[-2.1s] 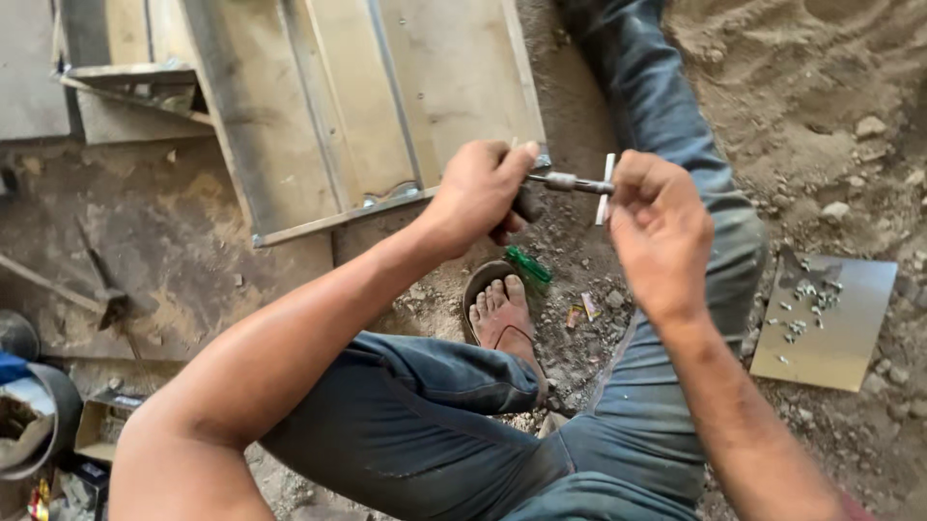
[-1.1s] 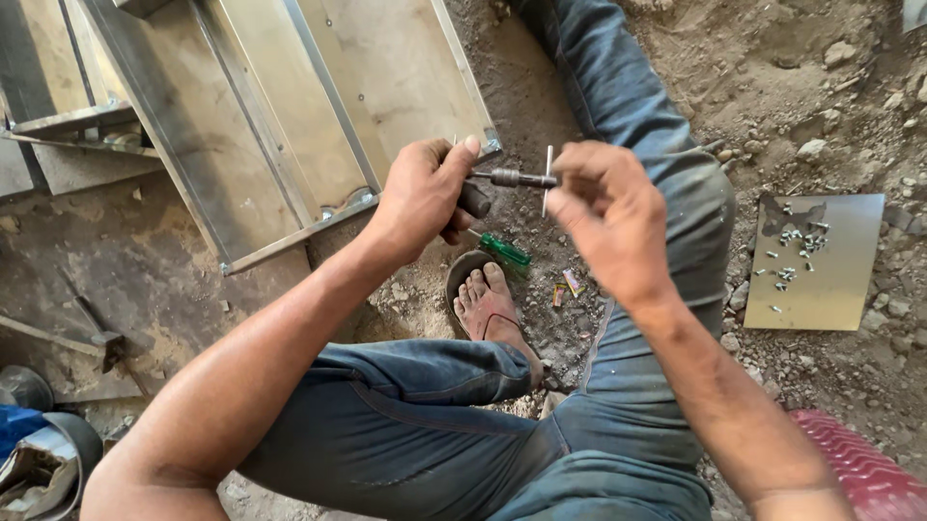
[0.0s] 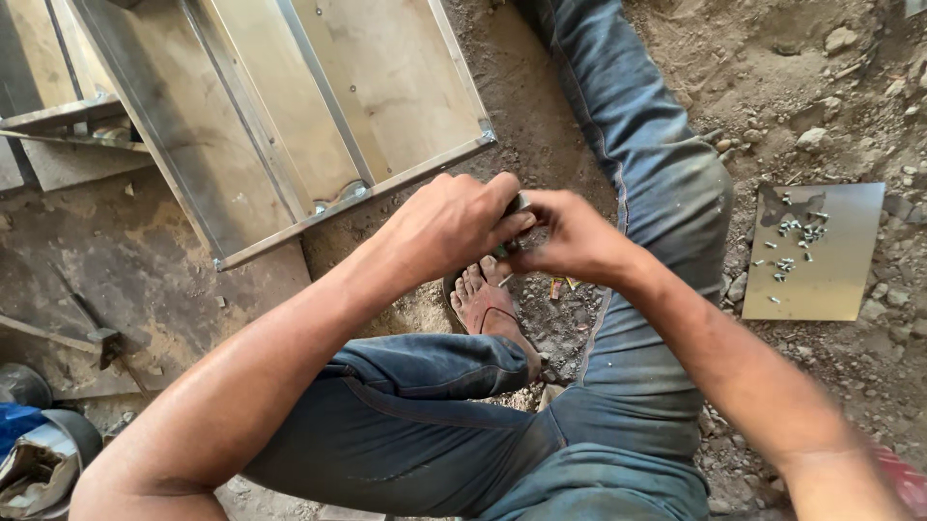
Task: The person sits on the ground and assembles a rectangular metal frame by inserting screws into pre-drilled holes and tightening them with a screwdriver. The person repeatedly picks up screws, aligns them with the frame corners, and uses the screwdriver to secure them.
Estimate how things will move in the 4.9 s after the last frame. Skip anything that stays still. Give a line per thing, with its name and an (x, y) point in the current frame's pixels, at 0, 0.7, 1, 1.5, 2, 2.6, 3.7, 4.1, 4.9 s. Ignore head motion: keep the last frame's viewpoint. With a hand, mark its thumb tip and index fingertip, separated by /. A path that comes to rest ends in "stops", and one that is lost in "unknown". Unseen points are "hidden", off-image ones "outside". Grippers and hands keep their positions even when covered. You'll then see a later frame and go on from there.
T-handle tap wrench: (510, 239) (510, 240) (511, 242) (518, 246) (509, 252) (510, 254) (515, 258) (514, 256) (505, 246)
right hand: (513, 268)/(496, 229) (510, 266)/(493, 251) (510, 268)/(494, 252) (507, 274)/(503, 245) (509, 272)/(487, 254) (508, 284)/(490, 269) (514, 272)/(499, 253) (512, 274)/(501, 250) (502, 267)/(487, 246)

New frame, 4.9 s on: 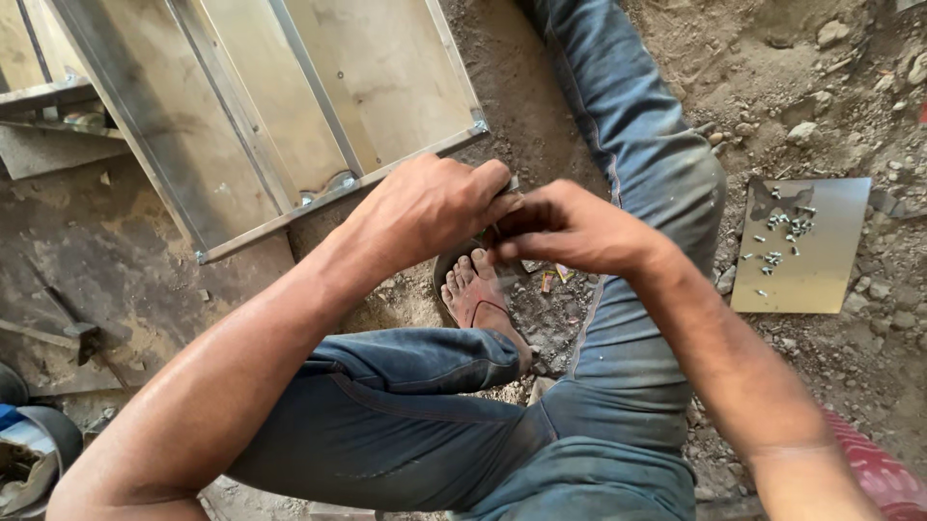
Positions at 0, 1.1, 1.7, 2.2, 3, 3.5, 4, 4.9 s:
T-handle tap wrench: (497, 237) (485, 236) (498, 247) (510, 261) (518, 278) (811, 301) (800, 286) (806, 282)
small dark metal latch part: (508, 185) (475, 192) (493, 217) (497, 216) (478, 215) (435, 202) (434, 200) (441, 201)
left hand: (509, 202)/(477, 193) (478, 207)/(455, 199) (489, 234)/(472, 223) (495, 235)/(482, 221) (489, 227)/(481, 202) (459, 181)/(449, 180) (452, 178)/(445, 178) (462, 183)/(453, 181)
right hand: (494, 259)/(478, 237) (478, 267)/(474, 228) (486, 289)/(497, 268) (505, 293)/(488, 282) (499, 307)/(530, 283) (791, 296)/(801, 288) (793, 254)/(807, 255) (800, 236)/(801, 239)

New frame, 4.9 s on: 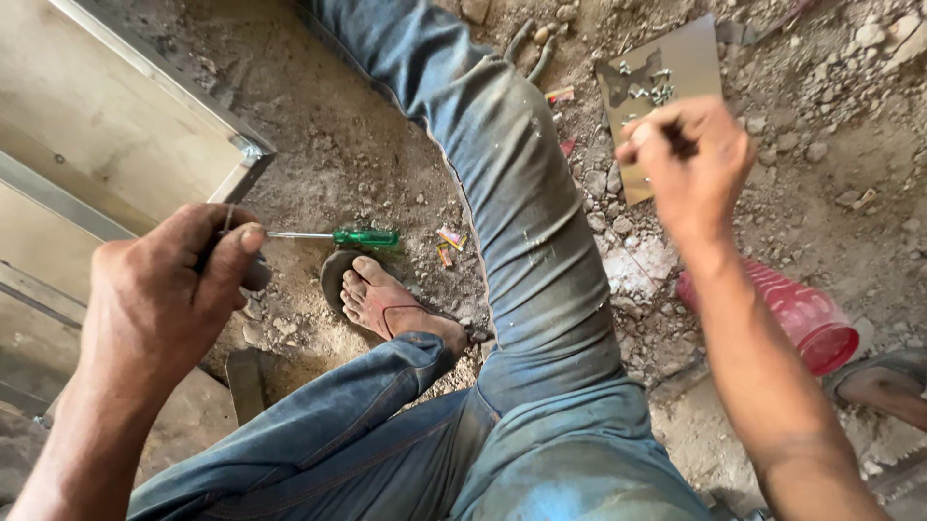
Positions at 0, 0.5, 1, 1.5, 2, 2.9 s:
small dark metal latch part: (240, 262) (240, 259) (240, 259) (244, 258) (244, 258) (113, 205)
small silver screw: (632, 133) (496, 237) (477, 238) (480, 230) (477, 224) hidden
left hand: (252, 233)/(247, 229) (265, 233)/(249, 229) (268, 240)/(248, 238) (275, 242)/(249, 245) (275, 245)/(253, 241) (167, 193)/(142, 236)
right hand: (648, 117)/(649, 119) (477, 234)/(498, 218) (458, 235)/(488, 222) (463, 232)/(494, 214) (467, 232)/(481, 214) (394, 214)/(391, 203)

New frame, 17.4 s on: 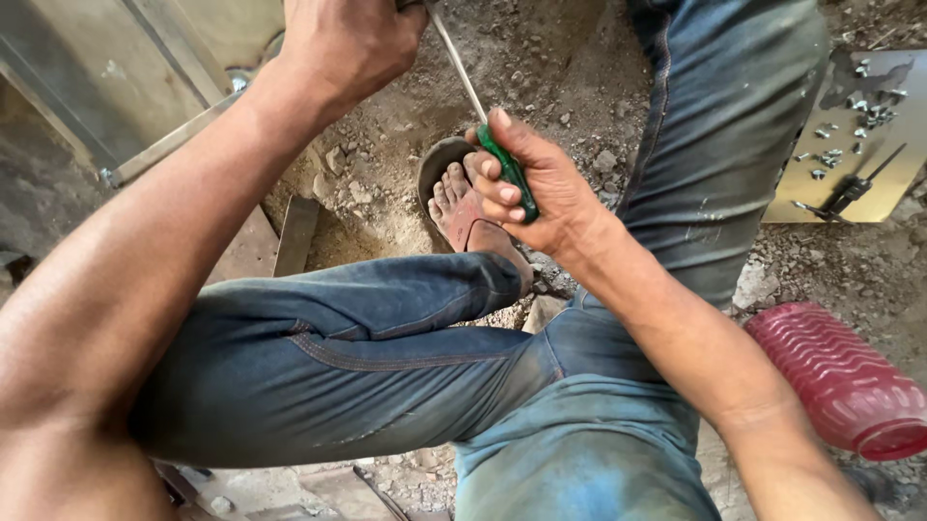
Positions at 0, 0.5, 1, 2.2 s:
rectangular metal frame panel: (159, 51) (159, 51) outside outside
green-handled screwdriver: (488, 137) (494, 115) hidden hidden
left hand: (415, 0)/outside outside unknown
right hand: (503, 109)/(473, 138) (440, 120)/(468, 72) outside outside

